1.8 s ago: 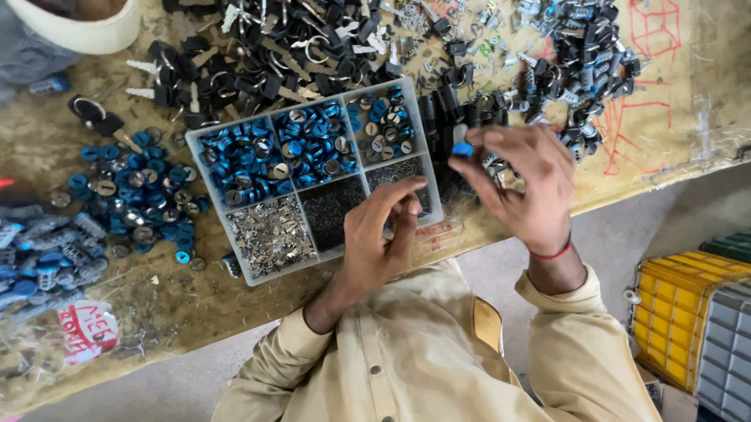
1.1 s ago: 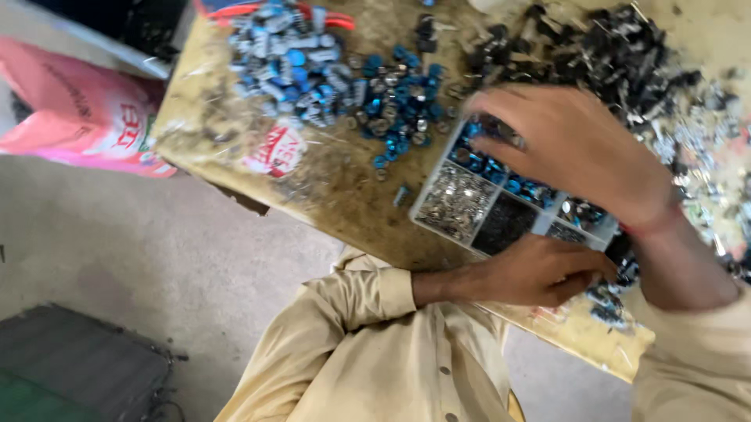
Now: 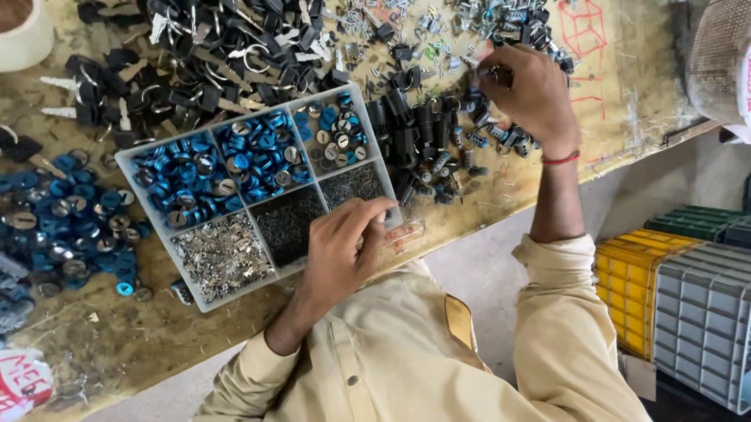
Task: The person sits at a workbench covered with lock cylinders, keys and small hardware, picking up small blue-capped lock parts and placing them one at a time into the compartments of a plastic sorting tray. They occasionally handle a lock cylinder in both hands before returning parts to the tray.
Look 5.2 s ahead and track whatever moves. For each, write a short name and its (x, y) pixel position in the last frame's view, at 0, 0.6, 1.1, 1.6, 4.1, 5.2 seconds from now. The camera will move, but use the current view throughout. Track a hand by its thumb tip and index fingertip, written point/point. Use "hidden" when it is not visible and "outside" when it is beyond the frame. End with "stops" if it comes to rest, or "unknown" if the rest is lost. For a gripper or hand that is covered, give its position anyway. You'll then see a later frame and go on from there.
blue-capped lock cylinder: hidden (560, 54) (487, 97) (434, 126) hidden hidden
left hand: (379, 216)/(390, 204) (379, 223)/(390, 209) (379, 223)/(391, 209) (388, 229)/(398, 207) (390, 237)/(401, 218) (396, 242)/(400, 218)
right hand: (477, 82)/(491, 70) (553, 67)/(558, 64) (501, 82)/(493, 91) (450, 110)/(439, 115) unknown

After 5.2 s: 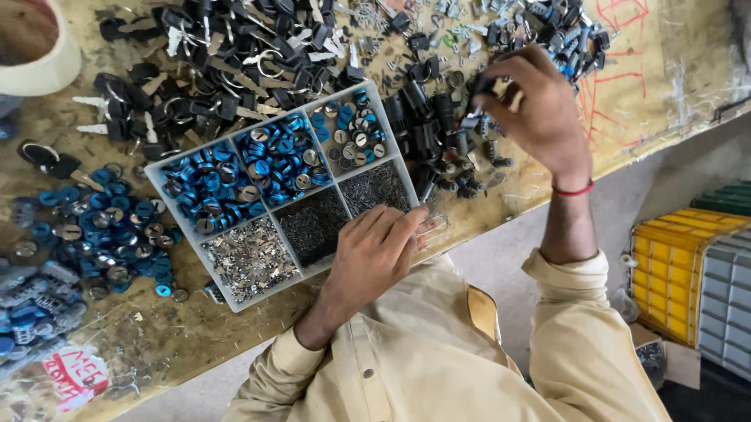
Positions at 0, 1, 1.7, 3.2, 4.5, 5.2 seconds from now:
blue-capped lock cylinder: hidden (575, 65) (601, 83) outside hidden hidden
left hand: (418, 235)/(422, 211) (413, 231)/(422, 212) (410, 229)/(421, 210) (437, 186)/(442, 160) (416, 234)/(424, 211) (411, 233)/(423, 211)
right hand: (480, 104)/(485, 78) (568, 72)/(578, 59) (596, 90)/(586, 83) outside (600, 103)/(597, 92) (538, 85)/(553, 56)

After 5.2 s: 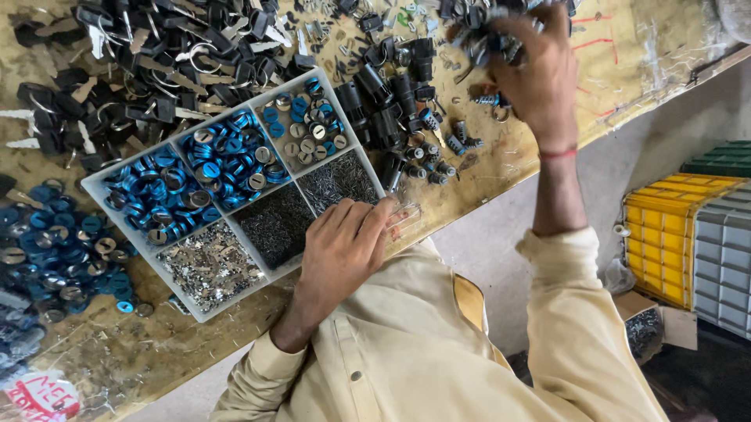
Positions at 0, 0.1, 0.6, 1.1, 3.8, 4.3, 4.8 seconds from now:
right hand: (501, 56)/(513, 24) outside (539, 29)/(551, 24) outside (529, 3)/outside unknown

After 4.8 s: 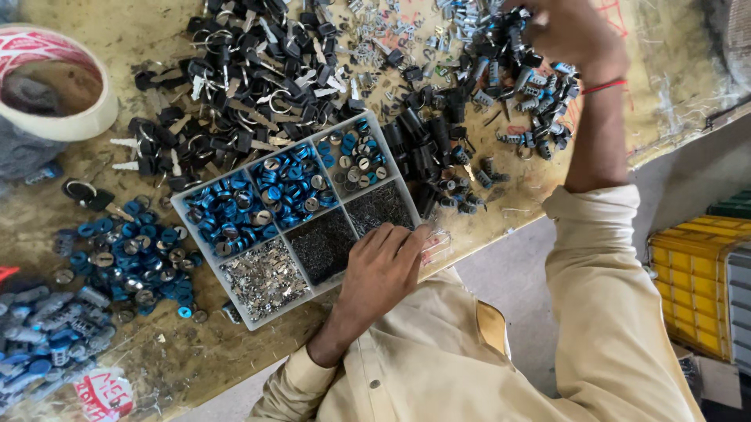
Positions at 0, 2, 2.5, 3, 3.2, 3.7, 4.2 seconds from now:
grey metal cylinder sleeve: hidden hidden hidden (483, 41) (417, 209) (393, 240) (392, 252)
left hand: (418, 250)/(424, 228) (422, 252)/(426, 226) (424, 250)/(427, 226) (411, 237)/(412, 212) (419, 250)/(381, 204) (397, 254)/(403, 224) (402, 266)/(398, 232)

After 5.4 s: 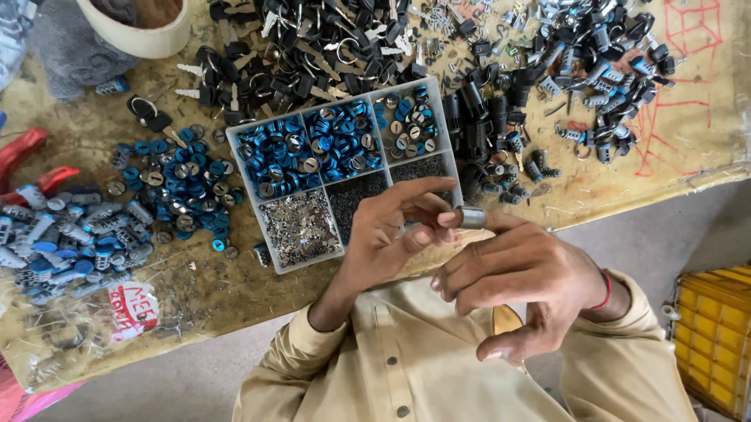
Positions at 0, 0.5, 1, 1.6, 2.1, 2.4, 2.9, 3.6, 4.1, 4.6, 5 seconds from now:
grey metal cylinder sleeve: (471, 218) (529, 223) (488, 159) (427, 221) (388, 230) (396, 228) (406, 223) (423, 235) (428, 240) (416, 226) (459, 203)
left hand: (436, 230)/(448, 184) (427, 222)/(437, 204) (434, 226)/(443, 207) (444, 233)/(434, 205) (395, 246)/(388, 204) (396, 244)/(396, 210) (420, 243)/(404, 212) (435, 252)/(419, 226) (438, 246)/(430, 219) (420, 235)/(419, 236) (396, 224)/(426, 223)
right hand: (477, 350)/(466, 313) (664, 178)/(576, 182) (725, 193)/(619, 77) (558, 252)/(478, 138) (628, 205)/(546, 126) (648, 236)/(557, 131) (605, 318)/(514, 168) (580, 359)/(488, 206) (602, 277)/(509, 167) (427, 252)/(426, 219) (462, 211)/(460, 180)

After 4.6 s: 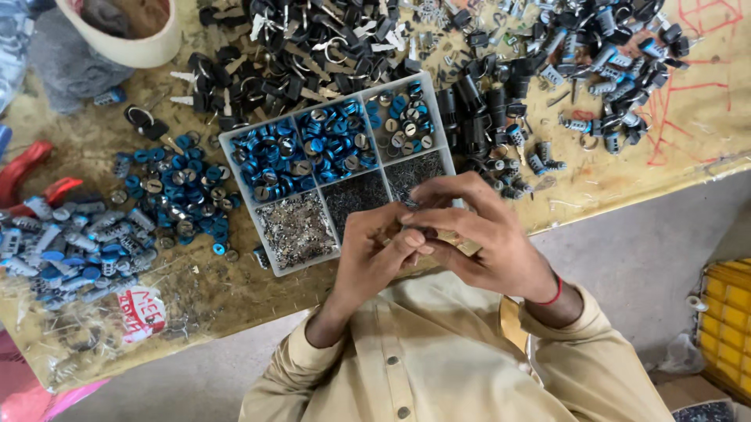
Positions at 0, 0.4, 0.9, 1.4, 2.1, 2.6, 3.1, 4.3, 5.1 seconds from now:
grey metal cylinder sleeve: (413, 225) (455, 201) hidden hidden hidden hidden hidden hidden hidden
left hand: (417, 234)/(418, 235) (391, 224)/(424, 222) (434, 232)/(438, 220) (382, 251)/(384, 231) (268, 283)/(236, 280) (255, 271)/(228, 262) (262, 272)/(244, 262) (279, 278)/(269, 270) (344, 211)/(346, 199)
right hand: (425, 251)/(421, 218) (459, 209)/(456, 176) (532, 95)/(534, 81) outside (638, 153)/(617, 159) (607, 150)/(594, 153) (593, 141)/(587, 146) (611, 152)/(599, 156) outside

